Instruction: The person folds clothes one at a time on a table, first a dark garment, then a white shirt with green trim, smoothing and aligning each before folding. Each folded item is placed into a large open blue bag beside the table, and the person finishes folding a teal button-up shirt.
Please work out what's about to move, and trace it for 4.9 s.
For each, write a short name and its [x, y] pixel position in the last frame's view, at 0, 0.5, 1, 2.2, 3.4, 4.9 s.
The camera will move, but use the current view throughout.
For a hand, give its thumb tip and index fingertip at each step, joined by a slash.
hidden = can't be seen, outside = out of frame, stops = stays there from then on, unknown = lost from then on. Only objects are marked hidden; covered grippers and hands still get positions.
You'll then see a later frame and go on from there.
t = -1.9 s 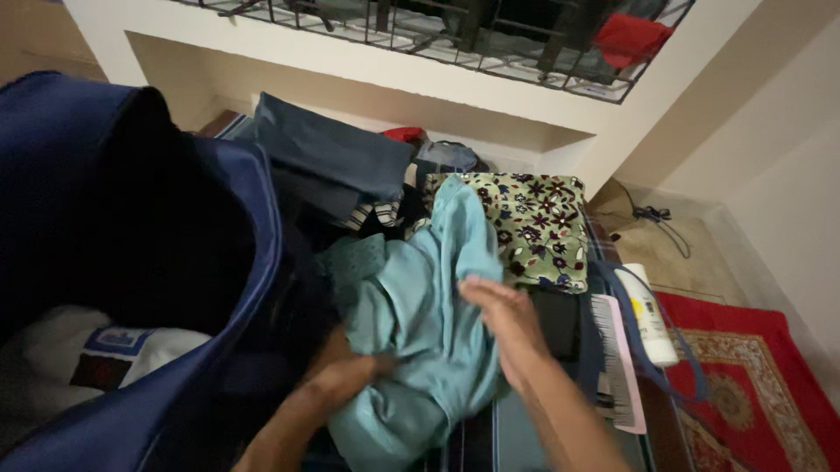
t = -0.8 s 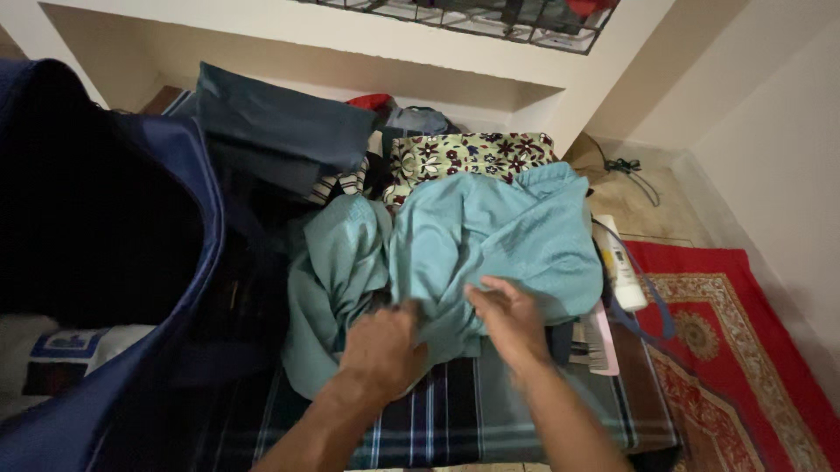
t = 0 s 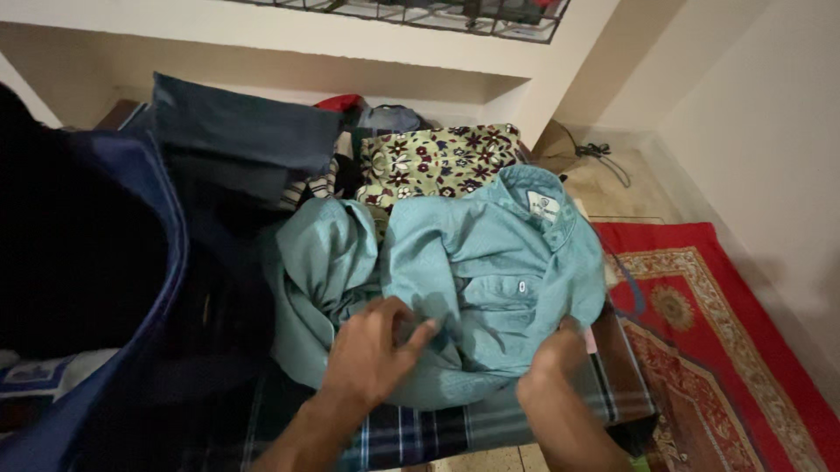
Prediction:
teal button-up shirt: [440, 288] [433, 305] [424, 305] [418, 309] [407, 330] [410, 336]
left hand: [433, 328]/[405, 328] [447, 264]/[385, 221] [384, 228]/[371, 222] [360, 275]/[363, 283] [407, 310]/[421, 323] [417, 337]/[424, 322]
right hand: [568, 313]/[550, 310] [533, 302]/[546, 289] [539, 312]/[542, 294] [534, 321]/[540, 318] [424, 342]/[427, 308] [426, 340]/[429, 316]

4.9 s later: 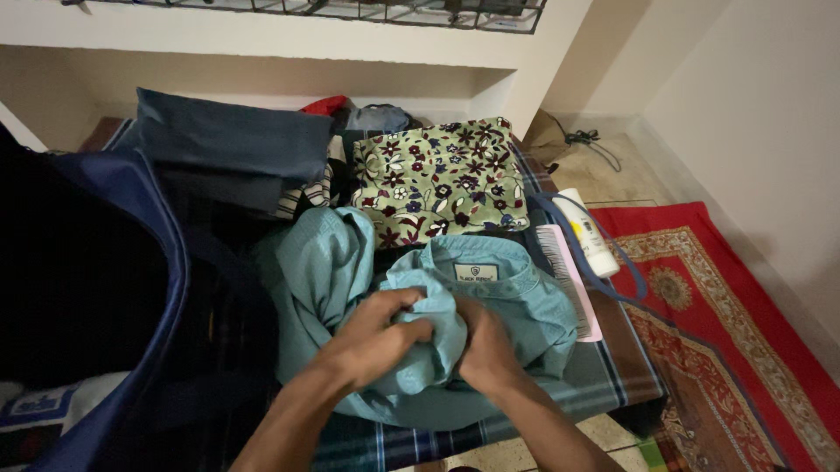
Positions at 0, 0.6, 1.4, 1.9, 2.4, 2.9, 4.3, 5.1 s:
teal button-up shirt: [423, 328] [421, 319] [422, 312] [415, 321] [415, 327] [416, 329] [403, 343] [403, 344]
left hand: [432, 327]/[437, 311] [379, 363]/[368, 328] [355, 276]/[358, 269] [356, 313]/[345, 303] [361, 325]/[346, 314] [360, 328]/[348, 313] [353, 343]/[343, 335] [353, 344]/[340, 334]
right hand: [439, 331]/[439, 306] [514, 263]/[502, 259] [480, 289]/[487, 277] [463, 317]/[470, 291] [459, 331]/[469, 307] [458, 335]/[468, 312] [448, 348]/[458, 327] [452, 355]/[463, 326]

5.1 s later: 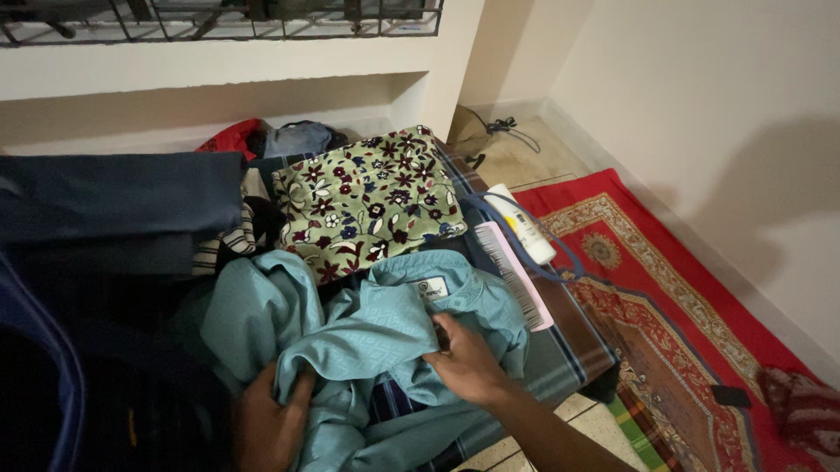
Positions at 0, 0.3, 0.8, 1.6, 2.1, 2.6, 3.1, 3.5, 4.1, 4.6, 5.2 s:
teal button-up shirt: [367, 354] [368, 355] [369, 356] [370, 358] [371, 359] [373, 361] [374, 364] [375, 366] [372, 370] stops
left hand: [310, 368]/[292, 361] [311, 367]/[299, 360] [310, 366]/[298, 366] [307, 371]/[297, 373] [319, 370]/[302, 363] [322, 370]/[311, 377] [329, 370]/[315, 363] [331, 374]/[313, 366] [326, 378]/[312, 368] [318, 383]/[305, 387] [289, 355]/[287, 334]
right hand: [424, 353]/[429, 319] [420, 353]/[425, 323] [423, 355]/[427, 324] [421, 356]/[424, 330] [423, 360]/[425, 330] [425, 366]/[430, 332] [427, 373]/[434, 339] [426, 375]/[434, 341] [423, 378]/[428, 350] [417, 378]/[423, 351] [433, 330]/[435, 302]

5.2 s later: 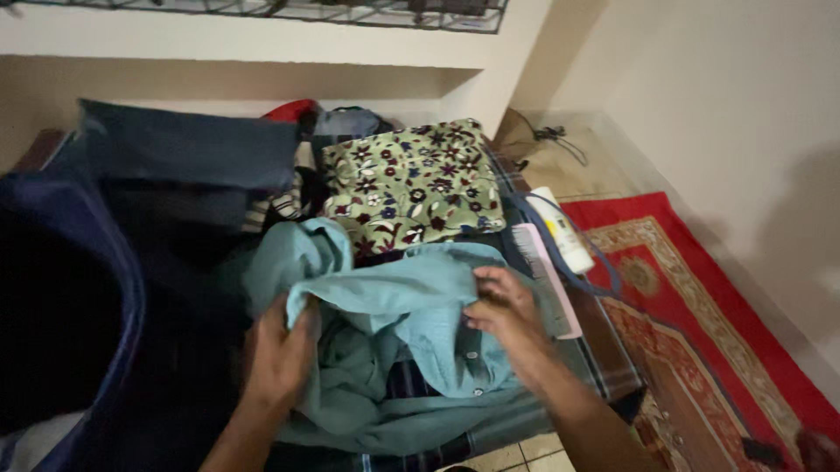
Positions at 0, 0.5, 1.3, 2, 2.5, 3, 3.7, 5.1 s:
teal button-up shirt: [400, 328] [387, 324] [394, 310] [392, 317] [387, 306] [389, 296] [398, 278] [402, 281]
left hand: [319, 293]/[320, 273] [295, 283]/[308, 289] [346, 259]/[293, 247] [304, 293]/[272, 278] [268, 223]/[259, 245] [317, 321]/[277, 286] [287, 129]/[253, 92] [314, 334]/[274, 337]
right hand: [475, 302]/[480, 273] [472, 287]/[489, 272] [527, 274]/[545, 251] [441, 265]/[449, 184] [481, 194]/[457, 193] [506, 247]/[516, 216] [488, 290]/[491, 266] [540, 320]/[548, 301]

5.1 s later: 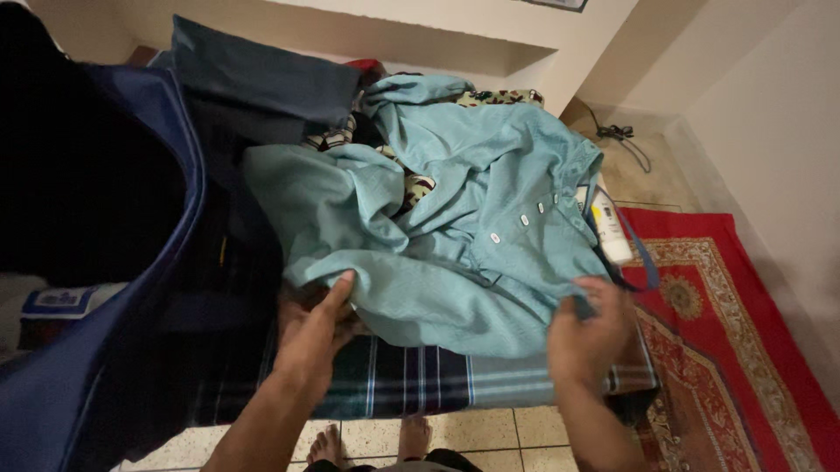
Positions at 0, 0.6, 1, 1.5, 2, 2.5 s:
left hand: [349, 265]/[312, 264] [376, 285]/[395, 268] [349, 222]/[345, 237] [347, 238]/[340, 248] [427, 292]/[429, 274] [405, 311]/[411, 286]
right hand: [570, 304]/[584, 286] [431, 330]/[435, 301] [485, 300]/[479, 310] [538, 271]/[535, 269] [492, 272]/[494, 265] [561, 314]/[599, 321]

